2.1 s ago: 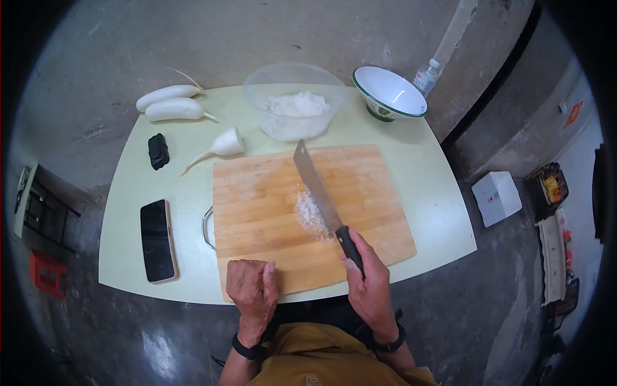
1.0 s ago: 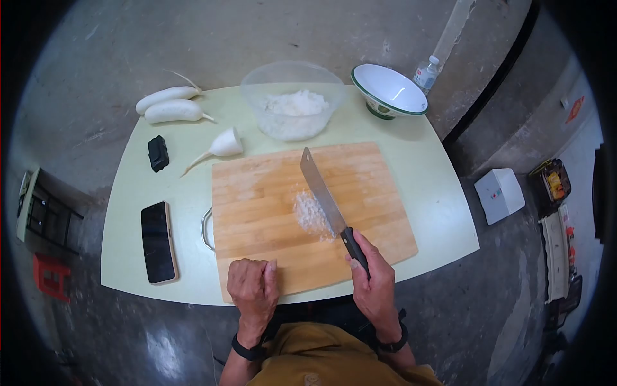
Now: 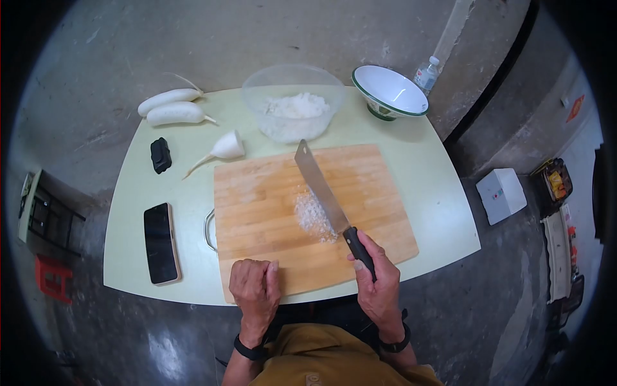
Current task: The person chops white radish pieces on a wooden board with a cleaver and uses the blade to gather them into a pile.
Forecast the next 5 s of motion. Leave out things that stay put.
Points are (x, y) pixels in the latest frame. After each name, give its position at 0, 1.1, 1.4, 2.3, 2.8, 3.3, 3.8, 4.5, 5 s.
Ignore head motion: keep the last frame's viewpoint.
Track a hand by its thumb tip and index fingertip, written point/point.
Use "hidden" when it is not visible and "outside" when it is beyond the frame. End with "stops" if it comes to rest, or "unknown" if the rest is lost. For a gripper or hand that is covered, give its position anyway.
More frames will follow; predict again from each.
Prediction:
cleaver with black handle: (331, 206) (325, 208) (331, 208) (320, 215) (318, 212) (326, 207) (325, 206) (334, 205) (332, 205)

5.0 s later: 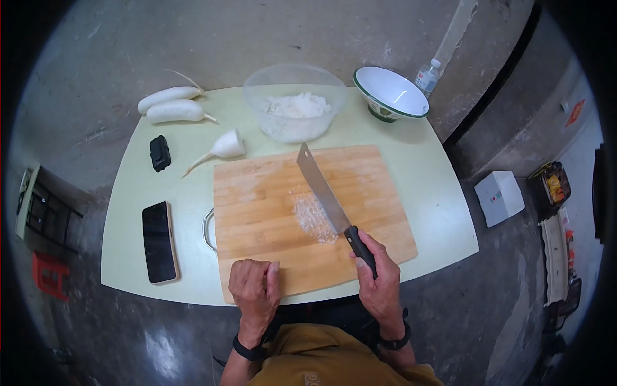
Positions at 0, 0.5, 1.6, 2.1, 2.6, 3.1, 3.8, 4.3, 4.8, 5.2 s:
cleaver with black handle: (333, 206) (336, 203) (344, 209) (338, 208) (334, 212) (318, 215) (315, 218) (324, 214) (332, 214) (330, 214)
right hand: (358, 259)/(360, 233) (358, 257)/(362, 231) (365, 258)/(370, 233) (360, 258)/(364, 233) (362, 262)/(365, 237) (348, 269)/(348, 241) (346, 272)/(346, 243) (351, 267)/(354, 240) (359, 265)/(362, 238) (359, 268)/(360, 241)

